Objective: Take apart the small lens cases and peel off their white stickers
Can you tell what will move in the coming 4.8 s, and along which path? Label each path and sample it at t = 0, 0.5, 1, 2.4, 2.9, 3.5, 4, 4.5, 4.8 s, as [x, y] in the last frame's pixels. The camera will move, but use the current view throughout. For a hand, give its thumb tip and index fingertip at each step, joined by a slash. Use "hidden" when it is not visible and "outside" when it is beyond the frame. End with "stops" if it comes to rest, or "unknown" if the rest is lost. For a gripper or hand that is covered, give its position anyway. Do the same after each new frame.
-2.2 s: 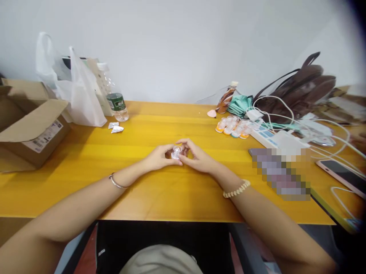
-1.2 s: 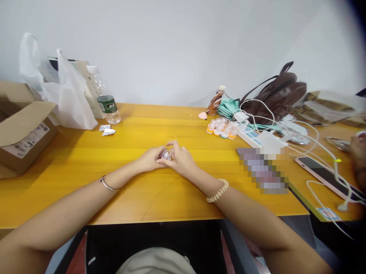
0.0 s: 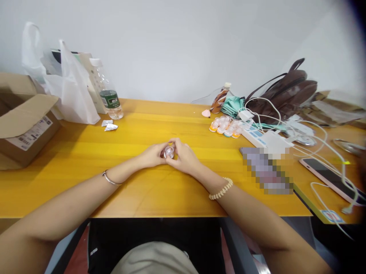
clear plastic cap: [169, 152] [171, 151] [179, 145] [180, 142] [198, 131] [198, 123] stops
orange round case base: hidden hidden hidden [171, 165] [173, 159] [173, 159] [173, 157] [172, 161] [172, 163]
white round disc: hidden hidden hidden [172, 162] [173, 157] [173, 157] [172, 154] [172, 158] [172, 160]
small white plastic holder: hidden hidden [177, 149] [174, 154] [172, 151] [173, 151] [172, 148] [186, 136] [183, 135]
left hand: [170, 160]/[173, 152] [173, 161]/[172, 154] [176, 158]/[177, 147] [168, 160]/[180, 149] [173, 157]/[174, 152] [173, 159]/[175, 153] [173, 155]/[173, 151] [175, 158]/[174, 156] [173, 165]/[174, 158]
right hand: [166, 156]/[168, 143] [166, 155]/[169, 145] [175, 150]/[179, 135] [184, 138]/[178, 136] [196, 130]/[197, 126] [196, 122]/[200, 119] [173, 142]/[174, 143] [184, 136]/[183, 135] [184, 133]/[184, 131]

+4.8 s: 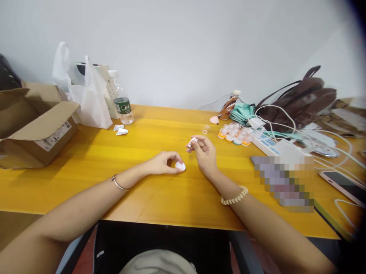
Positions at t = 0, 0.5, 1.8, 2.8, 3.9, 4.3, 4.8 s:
small white plastic holder: [192, 142] [186, 145] [181, 154] [181, 159] [182, 164] [181, 161] [179, 157]
left hand: [182, 171]/[182, 164] [176, 177]/[185, 159] [181, 158]/[182, 154] [179, 162]/[184, 155] [178, 167]/[183, 161] [178, 165]/[185, 159] [180, 162]/[182, 156]
right hand: [193, 140]/[193, 138] [186, 147]/[190, 139] [190, 149]/[188, 152] [183, 161]/[182, 157] [181, 162]/[179, 162] [181, 160]/[181, 159] [183, 156]/[181, 158]

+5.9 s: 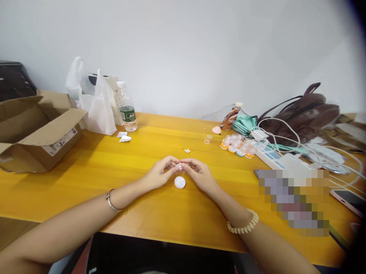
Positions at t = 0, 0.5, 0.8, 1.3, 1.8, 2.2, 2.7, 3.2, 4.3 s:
small white plastic holder: [180, 167] [178, 168] [179, 169] [179, 168] [178, 167] [178, 166] [174, 162] [174, 163] [202, 147]
small white perforated piece: hidden hidden hidden hidden hidden hidden [186, 153] [186, 160] [198, 163]
left hand: [180, 168]/[181, 165] [179, 168]/[180, 173] [178, 167]/[180, 175] [179, 167]/[179, 174] [181, 166]/[180, 172] [179, 165]/[179, 171] [174, 162]/[175, 166] [175, 161]/[174, 167] [176, 165]/[178, 167]
right hand: [181, 166]/[178, 163] [180, 168]/[180, 169] [182, 164]/[182, 170] [180, 165]/[182, 170] [180, 164]/[182, 167] [181, 163]/[182, 166] [187, 150]/[187, 151] [186, 156]/[184, 157] [200, 149]/[202, 151]

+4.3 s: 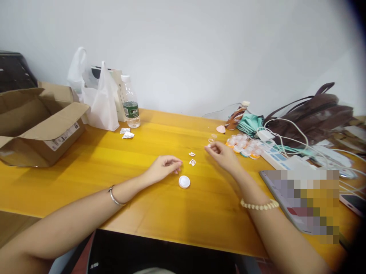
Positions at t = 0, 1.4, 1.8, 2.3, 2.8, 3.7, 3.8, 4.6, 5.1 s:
orange round case base: [184, 185] [184, 185] [184, 184] [183, 179] stops
white round disc: [184, 182] [184, 182] [184, 181] [183, 175] [173, 140] [179, 143] stops
small white plastic holder: [208, 146] [226, 160] stops
left hand: [181, 164]/[182, 166] [183, 167]/[184, 169] [185, 188]/[187, 179] [185, 181]/[184, 174] [174, 144]/[174, 137] [184, 178]/[187, 179] [184, 177]/[187, 179] [183, 178]/[187, 179] [183, 177]/[182, 177]
right hand: [205, 148]/[208, 151] [195, 159]/[188, 156] [193, 169]/[190, 165] [182, 184]/[185, 177] [184, 182]/[182, 174] [185, 182]/[185, 175] [185, 183]/[184, 175] stops

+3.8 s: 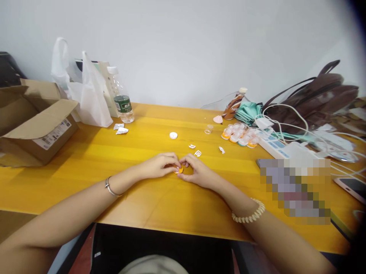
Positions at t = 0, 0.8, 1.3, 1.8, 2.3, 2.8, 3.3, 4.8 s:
tiny white pellet: hidden hidden [174, 169] [162, 159] [153, 151] [151, 151] stops
left hand: [177, 169]/[181, 171] [177, 169]/[181, 171] [176, 169]/[176, 169] [176, 168]/[173, 168] [153, 153]/[153, 151] [161, 150]/[160, 150] [176, 172]/[180, 170] [148, 150]/[147, 150]

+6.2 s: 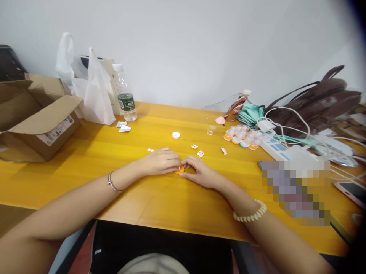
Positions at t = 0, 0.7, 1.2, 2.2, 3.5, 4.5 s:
left hand: [180, 169]/[180, 167] [178, 168]/[178, 168] [178, 169]/[177, 168] [179, 168]/[177, 168] [145, 142]/[142, 143] [177, 163]/[175, 162]

